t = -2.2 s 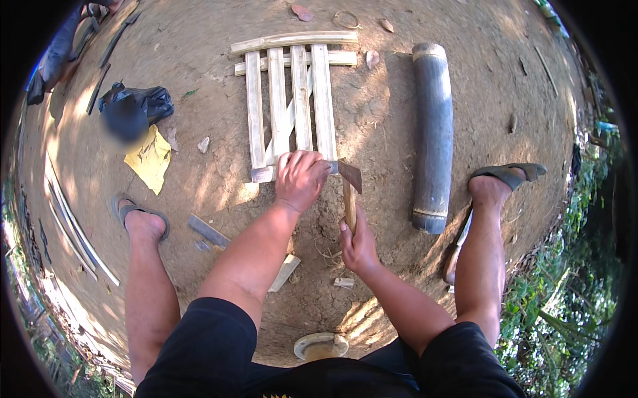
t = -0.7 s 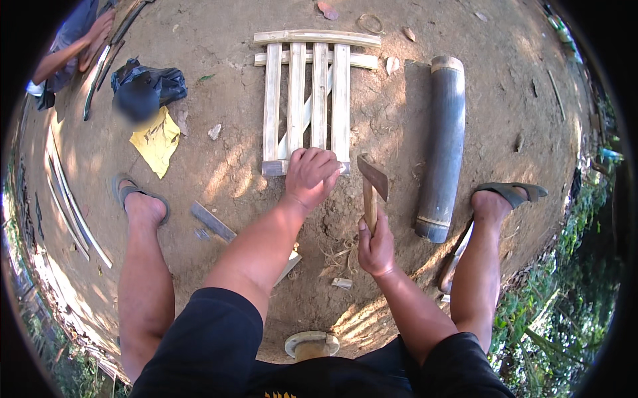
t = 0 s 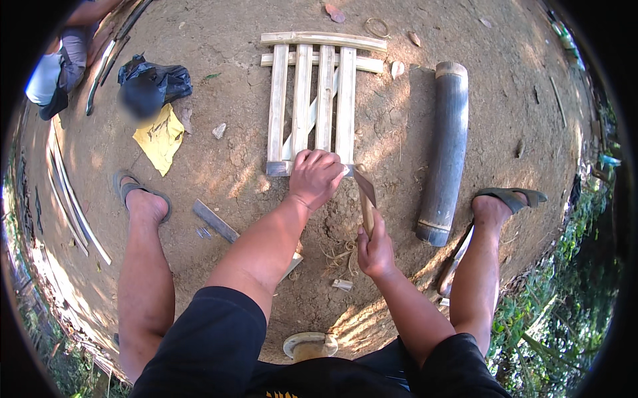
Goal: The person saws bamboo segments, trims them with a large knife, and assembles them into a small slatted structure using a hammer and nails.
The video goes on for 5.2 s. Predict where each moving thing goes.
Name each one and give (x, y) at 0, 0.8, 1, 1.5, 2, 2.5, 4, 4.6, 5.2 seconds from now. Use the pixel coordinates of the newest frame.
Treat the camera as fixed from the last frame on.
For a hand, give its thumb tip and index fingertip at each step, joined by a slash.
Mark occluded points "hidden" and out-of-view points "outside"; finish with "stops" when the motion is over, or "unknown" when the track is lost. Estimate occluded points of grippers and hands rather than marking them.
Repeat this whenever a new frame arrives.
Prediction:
hammer with wooden handle: (366, 203) (377, 192) (365, 198) (385, 207) (370, 206) (385, 195) (407, 238) (402, 217) (382, 214)
left hand: (338, 173)/(340, 170) (335, 184)/(336, 147) (334, 181)/(333, 141) (336, 189)/(336, 142) (337, 191)/(335, 142) unknown
right hand: (361, 229)/(367, 207) (367, 222)/(376, 204) (359, 226)/(369, 206) (367, 231)/(377, 213) (365, 235)/(374, 216) (368, 235)/(378, 215) (370, 224)/(374, 214) (368, 223)/(372, 212) (380, 240)/(387, 229)

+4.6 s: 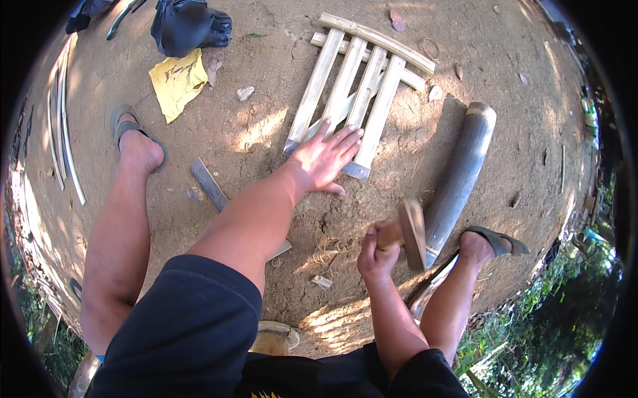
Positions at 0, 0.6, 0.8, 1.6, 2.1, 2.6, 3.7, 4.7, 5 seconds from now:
hammer with wooden handle: (401, 234) (377, 225) (367, 226) (362, 224) (361, 221) (359, 221) (350, 219) (332, 258) (337, 249)
left hand: (344, 193)/(358, 140) (344, 195)/(357, 141) (357, 201)/(353, 148) (203, 195)/(202, 193) (199, 190)/(200, 188) (207, 188)/(203, 189) (214, 197)/(215, 192) (250, 256)/(249, 250) (278, 289)/(278, 283)
right hand: (368, 230)/(373, 221) (369, 250)/(378, 240) (369, 253)/(381, 239) (360, 254)/(368, 244) (352, 250)/(366, 242) (350, 250)/(365, 243) (343, 255)/(356, 242) (315, 271)/(319, 266) (326, 267)/(332, 253)

